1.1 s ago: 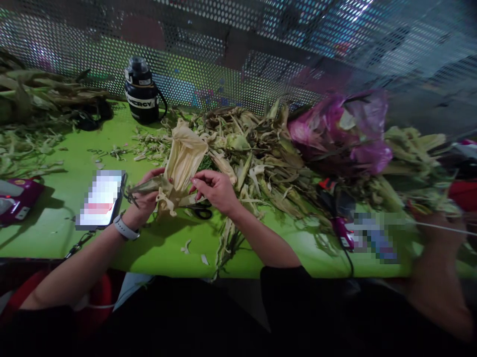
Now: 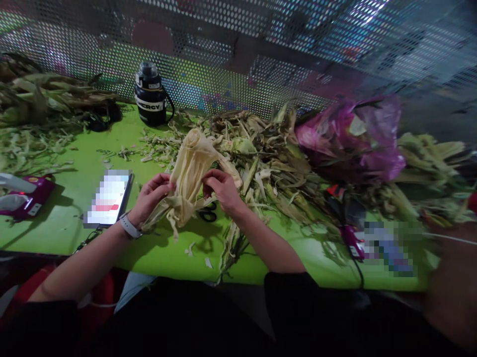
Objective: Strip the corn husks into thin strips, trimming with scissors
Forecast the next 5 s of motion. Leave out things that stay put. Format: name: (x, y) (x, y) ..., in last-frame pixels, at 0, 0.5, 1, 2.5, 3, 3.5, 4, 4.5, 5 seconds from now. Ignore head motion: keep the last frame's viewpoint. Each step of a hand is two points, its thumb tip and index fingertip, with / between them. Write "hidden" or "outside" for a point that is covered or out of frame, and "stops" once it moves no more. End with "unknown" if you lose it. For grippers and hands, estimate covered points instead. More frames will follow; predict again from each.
bunch of corn husks: (188, 176) (189, 195) (191, 174) (190, 178) (158, 189) (163, 179) (162, 182) (173, 199) (173, 201)
pale corn husk leaf: hidden hidden hidden hidden (217, 162) (182, 159) (213, 163) (199, 163) (177, 195)
left hand: (175, 186)/(173, 181) (183, 194)/(185, 193) (144, 175)/(159, 164) (184, 197)/(183, 202) (170, 194)/(175, 195) (180, 197)/(182, 195) unknown
right hand: (203, 180)/(204, 182) (201, 181)/(204, 192) (203, 182)/(205, 187) (197, 195)/(194, 187) (215, 172)/(216, 178) (187, 183)/(184, 186) (195, 174)/(197, 179) (198, 173)/(198, 179) (178, 201)/(192, 213)

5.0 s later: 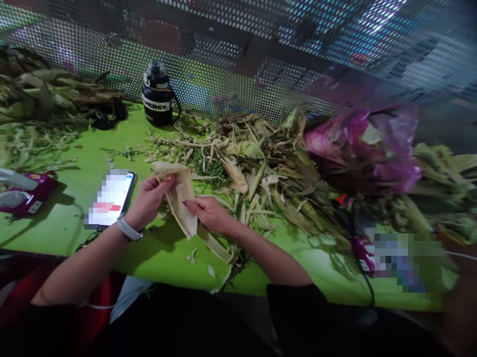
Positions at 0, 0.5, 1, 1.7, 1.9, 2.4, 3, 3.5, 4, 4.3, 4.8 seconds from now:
bunch of corn husks: (179, 206) (203, 226) stops
pale corn husk leaf: (182, 198) (191, 182) (186, 175) (192, 180) (190, 179) (190, 182) (196, 183) (189, 195) (189, 199) (188, 195) (186, 195)
left hand: (175, 177)/(175, 180) (152, 160)/(161, 165) (183, 184)/(179, 177) (179, 191)/(183, 186) (182, 193)/(183, 196) (188, 195)/(179, 176) (186, 195)/(181, 178) (190, 202)/(190, 205) (188, 205)/(182, 209) stops
right hand: (182, 205)/(196, 218) (192, 196)/(195, 210) (194, 187)/(196, 198) (199, 183)/(201, 190) (199, 184)/(202, 192) (199, 185)/(201, 193) (194, 193)/(192, 190) (190, 203)/(191, 202) (190, 204)/(196, 209) (192, 204)/(197, 210) (194, 204)/(195, 203)

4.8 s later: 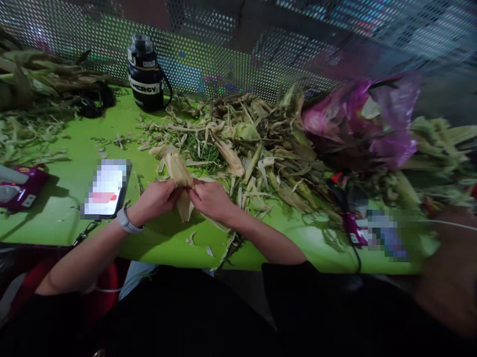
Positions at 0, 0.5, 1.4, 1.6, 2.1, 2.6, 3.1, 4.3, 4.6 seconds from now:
bunch of corn husks: (203, 215) (203, 215) (203, 215) (203, 215) (203, 215) (177, 192) (263, 110) (261, 116) (261, 116)
pale corn husk leaf: (181, 181) (183, 182) (222, 155) (232, 147) (176, 180) (137, 164) (148, 170) (185, 180) (186, 184)
long pale corn husk strip: hidden hidden (83, 238) (79, 141) (164, 167) (140, 171) (149, 176) (170, 172) (170, 172)
left hand: (180, 191)/(178, 194) (178, 189)/(179, 190) (119, 177)/(140, 192) (125, 155)/(142, 170) (176, 176)/(174, 169) (141, 157)/(145, 154) (150, 160)/(154, 160) (186, 186)/(180, 172) (186, 185)/(182, 184)
right hand: (190, 190)/(190, 189) (189, 189)/(195, 193) (225, 155)/(224, 158) (223, 153)/(223, 156) (184, 187)/(190, 158) (182, 201)/(182, 196) (285, 119)/(278, 111) (184, 188)/(190, 191) (190, 183)/(192, 189)

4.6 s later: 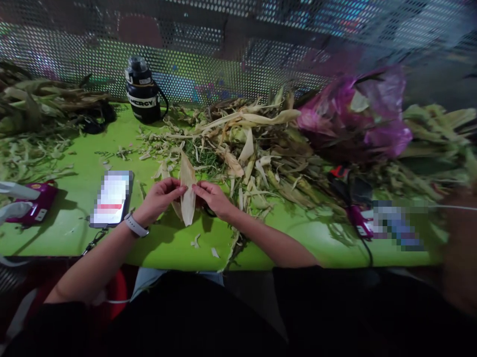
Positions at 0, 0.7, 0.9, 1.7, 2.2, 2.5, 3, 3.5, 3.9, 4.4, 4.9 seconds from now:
pale corn husk leaf: (187, 188) (191, 194) (190, 197) (190, 201) (190, 200) (189, 197) (189, 195) (209, 183) (196, 203) (202, 184) (198, 179)
long pale corn husk strip: (174, 202) (174, 202) (174, 202) (174, 202) (174, 202) (174, 202) (174, 202) (174, 202) (174, 202) (171, 193) (184, 188)
left hand: (188, 190)/(184, 189) (189, 194)/(187, 198) (190, 195)/(186, 199) (189, 201)/(187, 207) (188, 204)/(188, 207) (188, 202)/(186, 206) (190, 206)/(189, 208) unknown
right hand: (191, 187)/(193, 193) (191, 191)/(194, 196) (190, 195)/(190, 198) (189, 204)/(188, 206) (188, 205)/(186, 207) (190, 203)/(189, 206) (192, 204)/(197, 207) (206, 180)/(211, 184) (193, 199)/(194, 199) (201, 183)/(208, 172) (190, 197)/(193, 195)

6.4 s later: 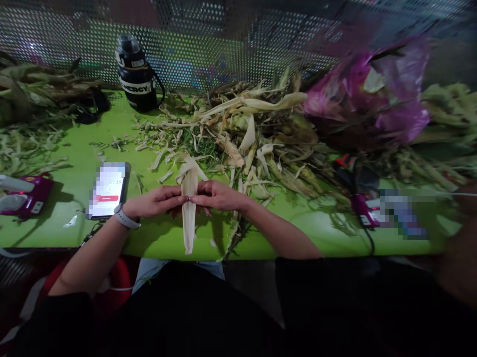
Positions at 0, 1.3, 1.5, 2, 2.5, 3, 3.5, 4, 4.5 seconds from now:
pale corn husk leaf: (191, 168) (191, 168) (191, 168) (191, 168) (191, 168) (204, 156) (195, 169) (191, 166) (189, 169)
long pale corn husk strip: (189, 203) (210, 168) (207, 174) (192, 178) (170, 139) (170, 148) (189, 159) stops
left hand: (187, 202)/(187, 210) (121, 159)/(125, 165) (173, 177)/(173, 170) (190, 185)/(195, 175) (170, 170)/(176, 161) (173, 169)/(179, 162) (191, 183)/(190, 183) (185, 182)/(186, 178) (187, 182)/(188, 182)
right hand: (189, 203)/(184, 203) (206, 169)/(212, 172) (201, 176)/(204, 180) (190, 178)/(193, 182) (225, 140)/(218, 151) (201, 169)/(204, 174) (189, 189)/(188, 189) (184, 182)/(191, 177) (193, 173)/(198, 176)

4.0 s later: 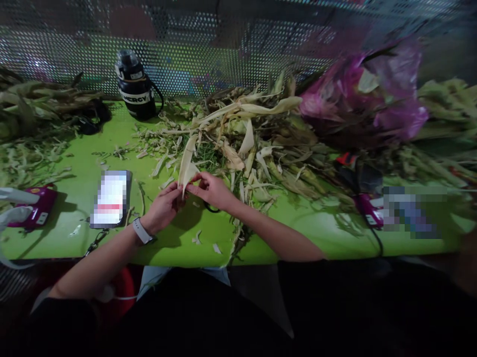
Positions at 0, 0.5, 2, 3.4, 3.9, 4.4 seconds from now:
pale corn husk leaf: (191, 175) (190, 178) (172, 169) (183, 175) (187, 170) (194, 166)
long pale corn husk strip: (186, 164) (190, 164) (171, 159) (179, 165) (186, 163) (196, 159)
left hand: (187, 188)/(187, 185) (189, 189)/(189, 189) (173, 178)/(182, 180) (185, 183)/(190, 183) (188, 187)/(192, 193) (192, 199)/(200, 189)
right hand: (186, 189)/(192, 183) (194, 180)/(199, 182) (206, 169)/(208, 172) (189, 192)/(194, 193) stops

